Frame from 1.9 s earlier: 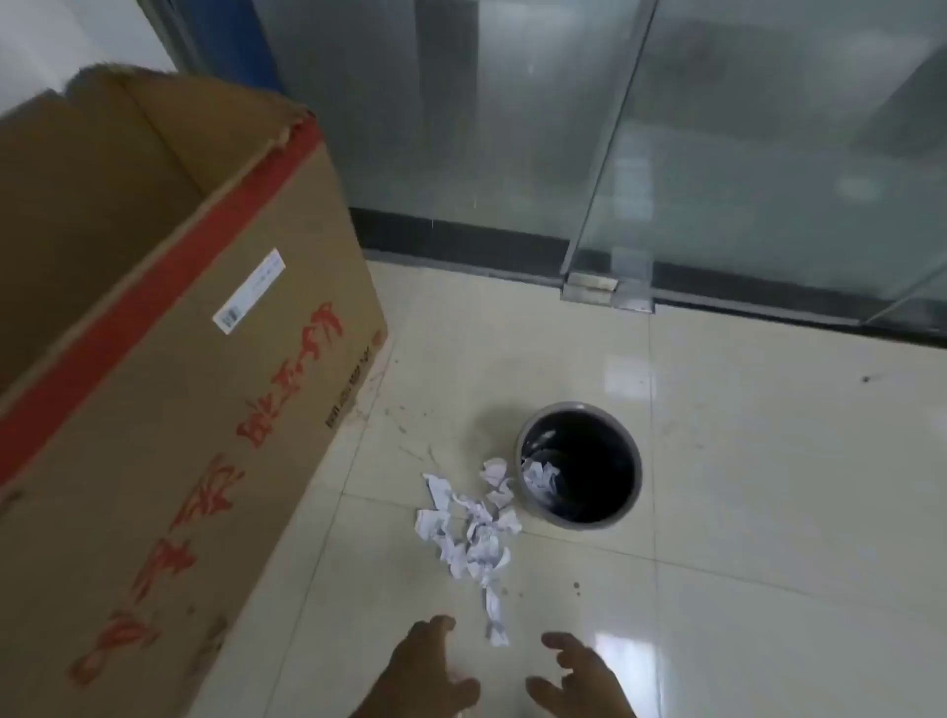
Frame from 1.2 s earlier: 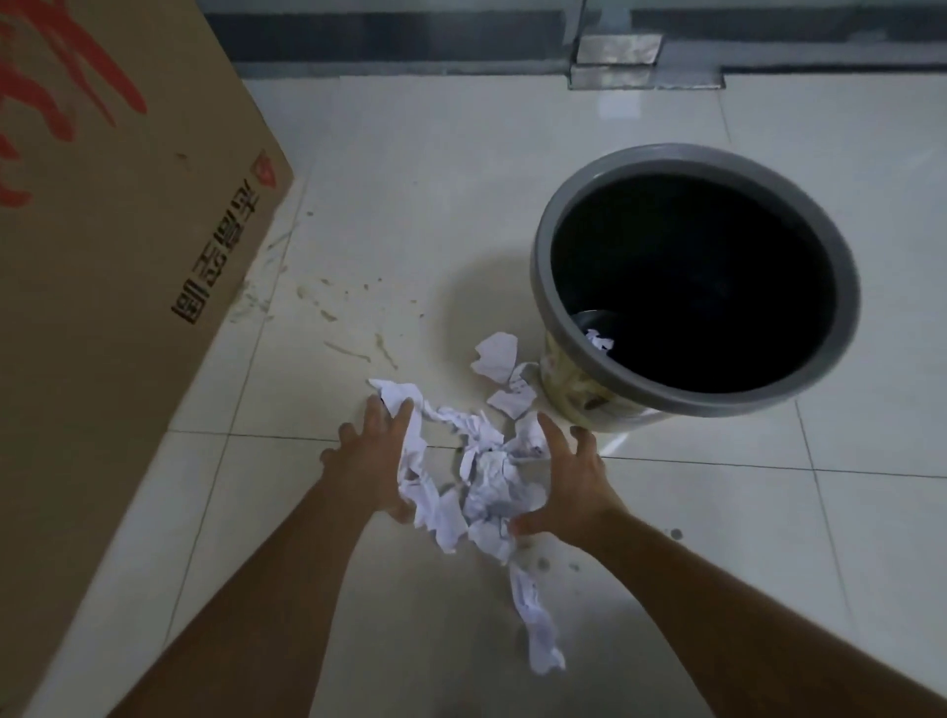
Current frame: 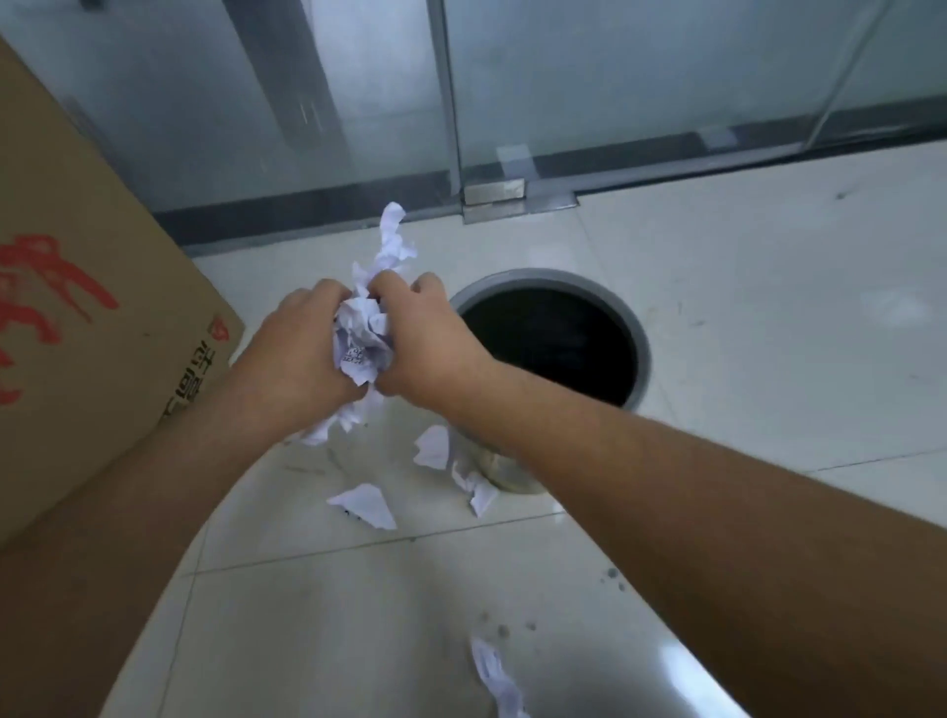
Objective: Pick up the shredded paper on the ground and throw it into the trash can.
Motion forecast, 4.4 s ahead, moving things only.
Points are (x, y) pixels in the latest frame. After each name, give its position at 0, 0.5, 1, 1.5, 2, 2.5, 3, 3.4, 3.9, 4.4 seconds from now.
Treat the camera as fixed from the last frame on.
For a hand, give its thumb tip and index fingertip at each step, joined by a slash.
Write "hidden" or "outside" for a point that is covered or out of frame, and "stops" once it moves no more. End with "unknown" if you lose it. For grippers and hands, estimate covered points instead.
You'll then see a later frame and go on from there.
large bunch of white paper scraps: (361, 338) (539, 305) (521, 408) (521, 408) (521, 408) (521, 408) (521, 408) (521, 408) (521, 408) hidden
small bunch of white paper scraps: (440, 462) (440, 462) (440, 462) (440, 462) (450, 456) (423, 483) (427, 512) (379, 496) (484, 303) (523, 393)
left hand: (376, 364)/(357, 315) (546, 336)/(542, 272) (519, 365)/(496, 270) (371, 548)/(362, 472) (427, 470)/(441, 423) (374, 523)/(391, 453) (429, 534)/(415, 493) (384, 508)/(372, 485) (494, 323)/(477, 272) (494, 338)/(501, 261)
right hand: (375, 372)/(371, 298) (553, 322)/(558, 264) (516, 362)/(525, 255) (462, 549)/(456, 489) (472, 516)/(467, 455) (457, 512)/(453, 469) (426, 532)/(423, 494) (375, 519)/(380, 484) (480, 335)/(483, 284) (561, 364)/(565, 274)

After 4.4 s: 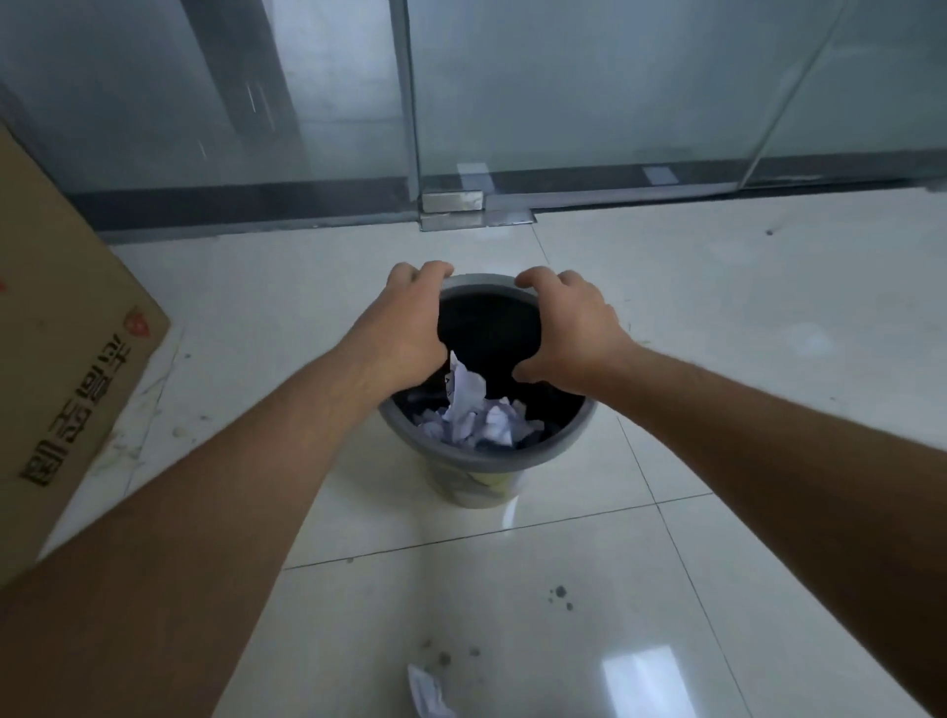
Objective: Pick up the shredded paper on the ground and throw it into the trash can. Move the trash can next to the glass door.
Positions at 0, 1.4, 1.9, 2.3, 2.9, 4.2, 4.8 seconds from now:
long crumpled white paper strip: (429, 693) (366, 555) (412, 297) (485, 291) hidden hidden hidden
left hand: (442, 346)/(452, 266) (377, 592)/(385, 549) (431, 335)/(414, 303) (505, 324)/(465, 281) (375, 337)/(343, 322) unknown
right hand: (511, 376)/(517, 283) (370, 589)/(373, 544) (389, 360)/(411, 293) (476, 349)/(487, 290) (581, 369)/(610, 327) unknown

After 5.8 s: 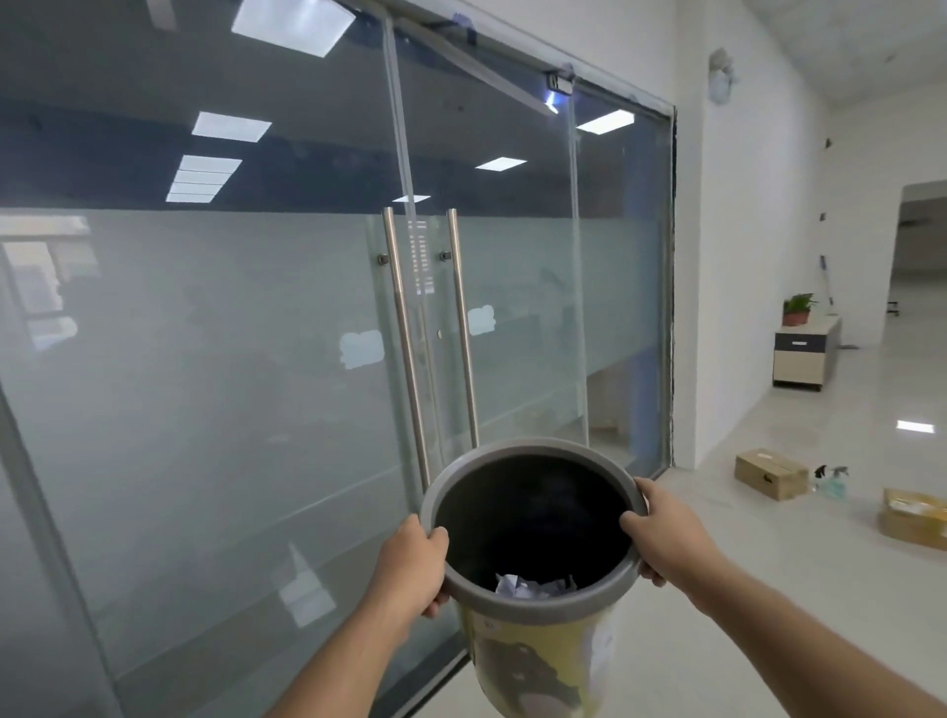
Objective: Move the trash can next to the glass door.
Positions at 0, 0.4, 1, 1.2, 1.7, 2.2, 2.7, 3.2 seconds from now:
gray-rimmed trash can: (536, 563) (536, 563) (536, 563) (536, 563) (536, 563) (550, 451) (547, 646) outside
left hand: (435, 527)/(437, 531) (455, 473)/(454, 477) (471, 433)/(469, 437) (490, 420)/(488, 428) (512, 417)/(499, 417) (502, 425)/(489, 424) (499, 582)/(490, 581) outside
right hand: (632, 520)/(616, 491) (606, 475)/(596, 454) (588, 437)/(587, 421) (599, 424)/(595, 409) (600, 408)/(601, 396) (584, 424)/(588, 411) (581, 580)/(586, 574) outside

